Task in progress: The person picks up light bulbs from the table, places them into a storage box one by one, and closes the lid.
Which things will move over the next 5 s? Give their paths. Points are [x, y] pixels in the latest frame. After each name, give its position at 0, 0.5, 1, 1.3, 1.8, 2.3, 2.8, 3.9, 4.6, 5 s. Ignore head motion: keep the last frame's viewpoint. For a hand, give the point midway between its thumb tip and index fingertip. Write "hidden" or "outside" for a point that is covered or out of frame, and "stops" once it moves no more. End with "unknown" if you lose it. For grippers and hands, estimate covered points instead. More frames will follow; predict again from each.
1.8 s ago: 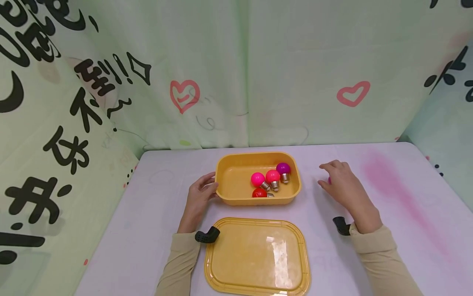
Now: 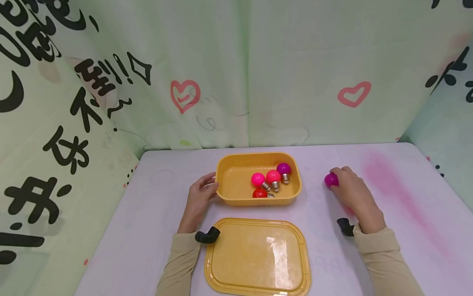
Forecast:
purple light bulb: [331, 180] [323, 173] [311, 171] [302, 170] [293, 170] [284, 173] [281, 176] [276, 179] stops
right hand: [335, 179] [326, 175] [314, 172] [306, 171] [295, 171] [287, 175] [285, 176] [280, 179] [284, 179] [294, 179]

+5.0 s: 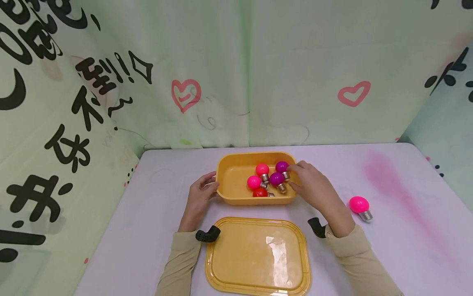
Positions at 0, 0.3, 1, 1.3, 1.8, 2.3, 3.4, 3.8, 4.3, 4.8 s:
pink light bulb: [360, 207] [360, 207] [359, 206] [358, 206] [358, 205] [359, 204] [329, 179] [315, 174] [299, 170] [289, 171]
right hand: [294, 178] [305, 179] [333, 186] [345, 190] [358, 200] [360, 204] [331, 181] [317, 176] [302, 172] [293, 173]

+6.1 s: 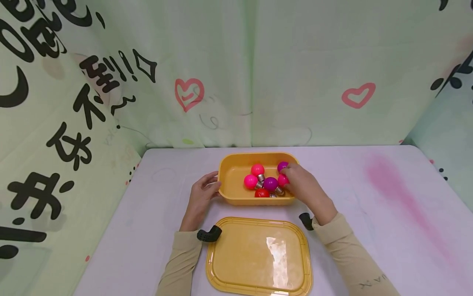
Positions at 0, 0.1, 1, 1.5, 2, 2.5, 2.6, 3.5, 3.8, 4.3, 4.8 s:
yellow box lid: [259, 256] [259, 256] [259, 256] [259, 256] [259, 256] [259, 256] [259, 256] [259, 258] [259, 258] [258, 252] [257, 244]
left hand: [227, 177] [227, 176] [224, 177] [221, 184] [220, 196] [221, 207] [221, 210] [222, 222] [221, 224] [219, 219] [217, 214]
right hand: [288, 181] [287, 181] [290, 181] [300, 186] [310, 201] [307, 218] [307, 221] [304, 234] [305, 234] [303, 227] [304, 223]

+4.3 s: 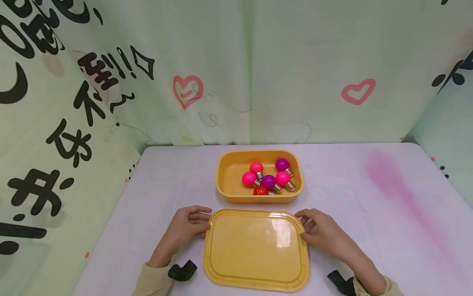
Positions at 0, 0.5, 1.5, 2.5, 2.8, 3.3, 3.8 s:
yellow box lid: [256, 249] [255, 241] [255, 214] [260, 183] [261, 179] [264, 181] [263, 177]
left hand: [218, 217] [216, 211] [209, 192] [209, 174] [207, 171] [216, 178] [221, 181]
right hand: [302, 225] [302, 220] [309, 201] [322, 173] [324, 171] [320, 175] [314, 171]

